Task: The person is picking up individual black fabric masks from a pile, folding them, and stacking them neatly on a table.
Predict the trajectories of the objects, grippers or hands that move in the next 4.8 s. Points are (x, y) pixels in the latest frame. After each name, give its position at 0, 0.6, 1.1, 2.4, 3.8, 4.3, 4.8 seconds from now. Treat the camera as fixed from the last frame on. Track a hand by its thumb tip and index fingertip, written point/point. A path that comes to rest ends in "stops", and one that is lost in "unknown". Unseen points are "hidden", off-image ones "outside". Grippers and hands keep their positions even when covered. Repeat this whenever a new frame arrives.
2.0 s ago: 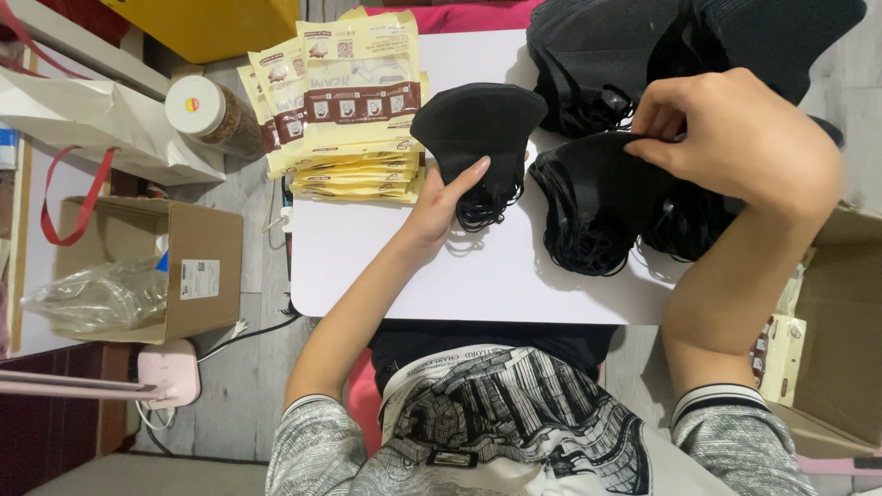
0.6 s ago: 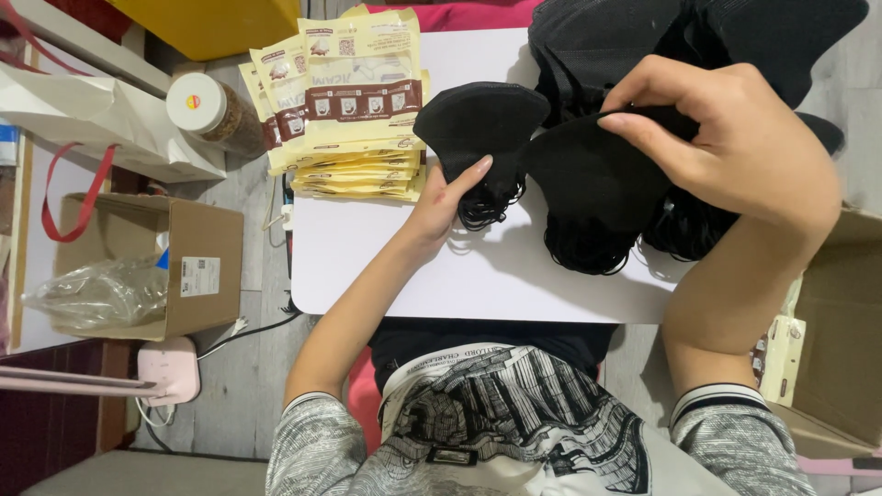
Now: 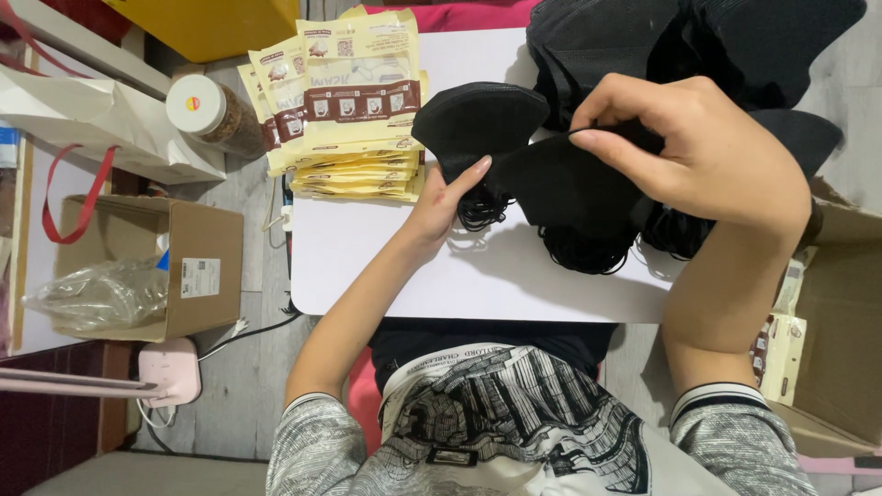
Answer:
stack of black fabric masks: (477, 134) (479, 134) (478, 131) (474, 125) (479, 149) (482, 161) (486, 160)
single black fabric mask: (569, 182) (549, 199) (523, 215) (492, 166) (485, 161) hidden hidden
left hand: (486, 163)/(491, 147) (488, 163)/(494, 151) (489, 164)/(495, 153) (484, 183)/(492, 158) (486, 201)/(479, 169) (448, 170)/(482, 162) (485, 187)/(497, 169)
right hand: (578, 139)/(577, 132) (564, 161)/(561, 160) (549, 188)/(536, 178) (525, 145)/(541, 138) (511, 119)/(549, 115) (512, 131)/(518, 95) (512, 133)/(518, 96)

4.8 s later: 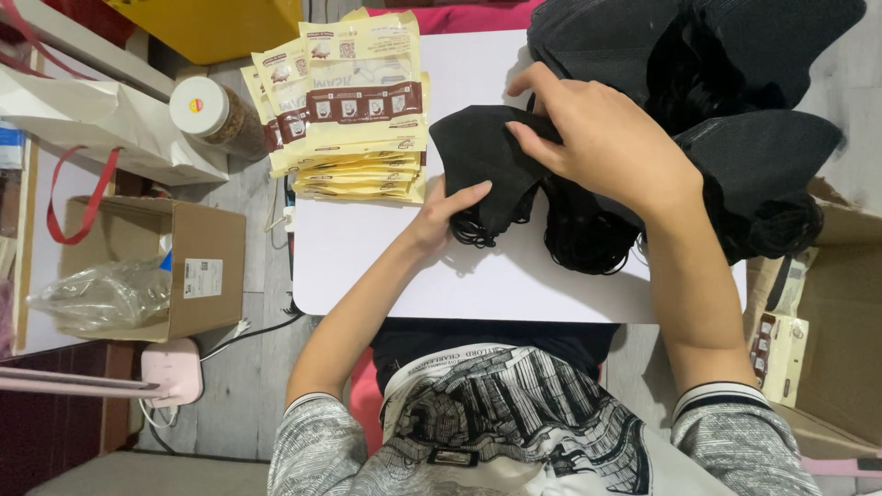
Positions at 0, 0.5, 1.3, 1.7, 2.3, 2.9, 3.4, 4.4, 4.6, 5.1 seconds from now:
stack of black fabric masks: (487, 161) (485, 157) (498, 190) (445, 262) (405, 270) (411, 258) (411, 256) (509, 179) (510, 168) (510, 149)
left hand: (486, 188)/(498, 170) (491, 180)/(503, 164) (456, 211)/(457, 169) (457, 272)/(437, 249) (431, 280)/(396, 256) (425, 267)/(411, 258) (426, 262)/(415, 250) (491, 186)/(480, 153) (494, 180)/(512, 149) (516, 183)/(524, 153)
right hand: (513, 134)/(519, 97) (509, 132)/(517, 95) (513, 193)/(509, 159) (448, 279)/(438, 246) (399, 301)/(385, 223) (420, 274)/(394, 210) (433, 265)/(418, 228) (526, 186)/(534, 151) (531, 170)/(539, 136) (533, 158)/(537, 118)

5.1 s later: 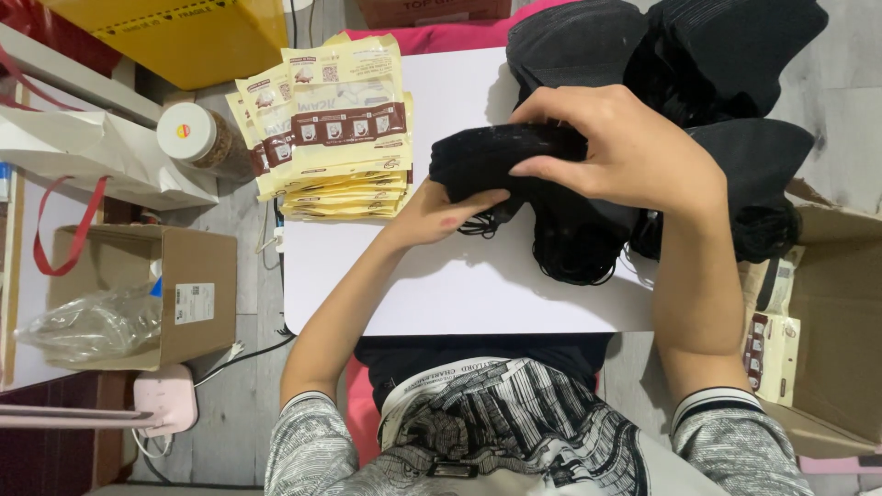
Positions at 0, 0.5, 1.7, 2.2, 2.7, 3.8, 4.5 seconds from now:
stack of black fabric masks: (493, 163) (471, 180) (470, 155) (478, 152) (481, 157) (466, 138) (453, 133)
left hand: (502, 195)/(508, 165) (492, 215)/(503, 174) (483, 175)/(487, 161) (464, 172)/(487, 169) (479, 183)/(477, 185) (469, 152)/(466, 138) (469, 144)/(463, 152)
right hand: (515, 171)/(516, 132) (485, 185)/(489, 152) (486, 162)/(493, 126) (507, 162)/(496, 124) (513, 160)/(505, 131) (501, 157)/(498, 104) (501, 156)/(502, 118)

